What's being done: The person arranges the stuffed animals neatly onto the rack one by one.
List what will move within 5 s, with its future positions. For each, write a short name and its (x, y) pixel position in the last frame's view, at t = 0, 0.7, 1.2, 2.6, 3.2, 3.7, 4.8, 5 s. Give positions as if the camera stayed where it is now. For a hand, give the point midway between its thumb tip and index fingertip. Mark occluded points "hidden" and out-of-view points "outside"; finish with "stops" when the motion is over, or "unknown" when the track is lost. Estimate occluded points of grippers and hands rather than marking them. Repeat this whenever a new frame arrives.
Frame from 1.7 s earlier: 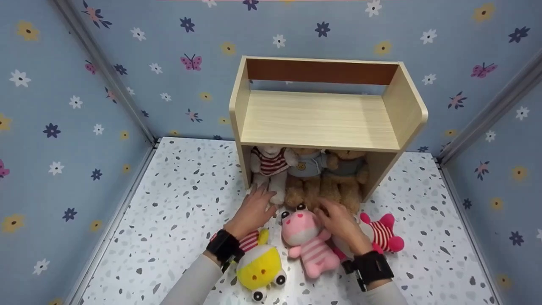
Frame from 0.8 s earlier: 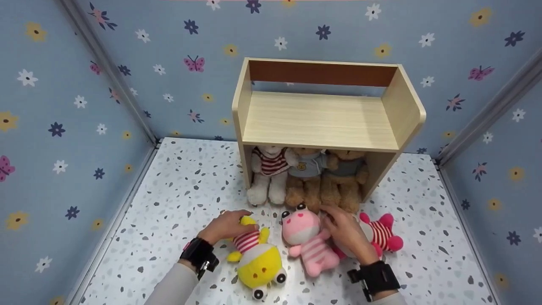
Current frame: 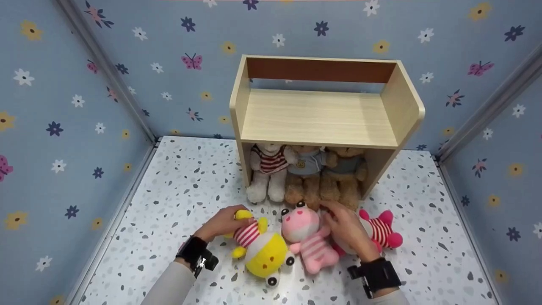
yellow frog plush: (260, 248) (278, 216) (287, 202) (312, 188) (310, 183) (321, 165) (368, 85) (372, 82)
left hand: (247, 214) (254, 193) (257, 191) (286, 195) (291, 194) (290, 188) (252, 202) (251, 202)
right hand: (315, 203) (317, 202) (309, 206) (307, 193) (311, 186) (326, 171) (373, 93) (377, 91)

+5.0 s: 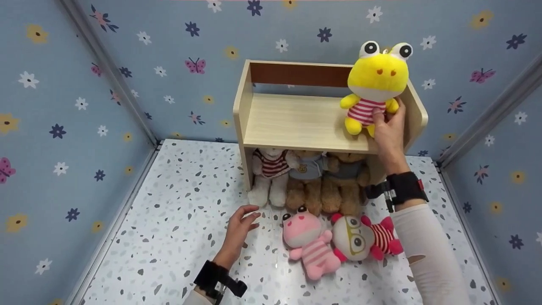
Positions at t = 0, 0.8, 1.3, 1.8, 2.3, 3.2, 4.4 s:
left hand: (252, 207) (250, 206) (252, 207) (251, 208) (253, 209) (263, 210) (281, 220)
right hand: (380, 97) (381, 103) (339, 121) (349, 123) (352, 125) (337, 192) (308, 212)

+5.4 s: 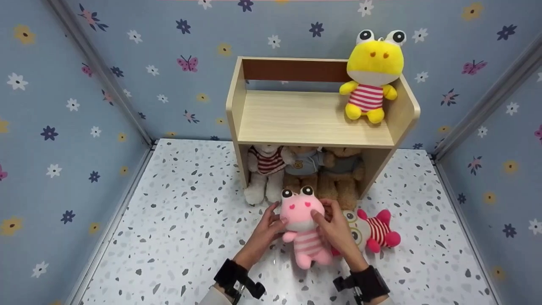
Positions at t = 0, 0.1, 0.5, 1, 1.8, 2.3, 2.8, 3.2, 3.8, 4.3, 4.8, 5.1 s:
pink frog plush: (305, 226) (306, 219) (309, 201) (306, 199) (304, 186) (304, 187) (320, 165) (333, 131) (328, 95) (320, 84) (321, 79) (320, 77)
left hand: (277, 206) (280, 207) (292, 212) (292, 206) (292, 195) (291, 196) (279, 196) (275, 200) (276, 203) (280, 205) stops
right hand: (310, 202) (314, 198) (322, 187) (319, 187) (313, 199) (309, 197) (322, 177) (331, 149) (330, 113) (321, 99) (320, 93) (319, 89)

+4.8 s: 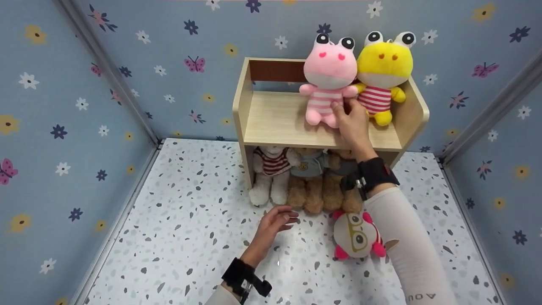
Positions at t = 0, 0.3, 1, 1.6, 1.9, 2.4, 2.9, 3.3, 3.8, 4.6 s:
left hand: (285, 208) (285, 209) (283, 210) (280, 210) (278, 210) (272, 210) stops
right hand: (327, 95) (326, 91) (337, 108) (358, 141) (368, 166) (375, 197) (371, 216) (369, 221) (370, 233) (370, 234)

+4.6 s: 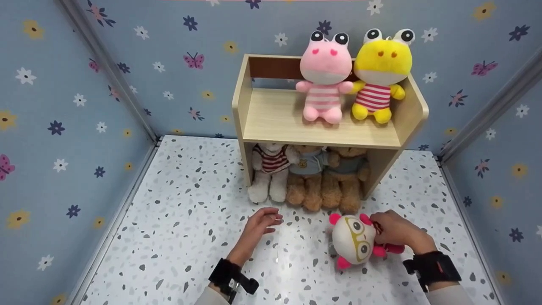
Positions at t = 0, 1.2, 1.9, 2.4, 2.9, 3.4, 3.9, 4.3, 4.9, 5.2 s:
panda plush with yellow glasses: (363, 239) (328, 208) (315, 205) (305, 208) (300, 206) (302, 204) (310, 190) (311, 183) (296, 129) (287, 97)
left hand: (271, 209) (281, 203) (289, 202) (285, 197) (277, 189) (279, 181) (284, 187) (290, 192) (276, 145) (270, 115)
right hand: (368, 231) (334, 209) (319, 208) (315, 209) (310, 207) (301, 214) (305, 201) (307, 194) (325, 196) (326, 197)

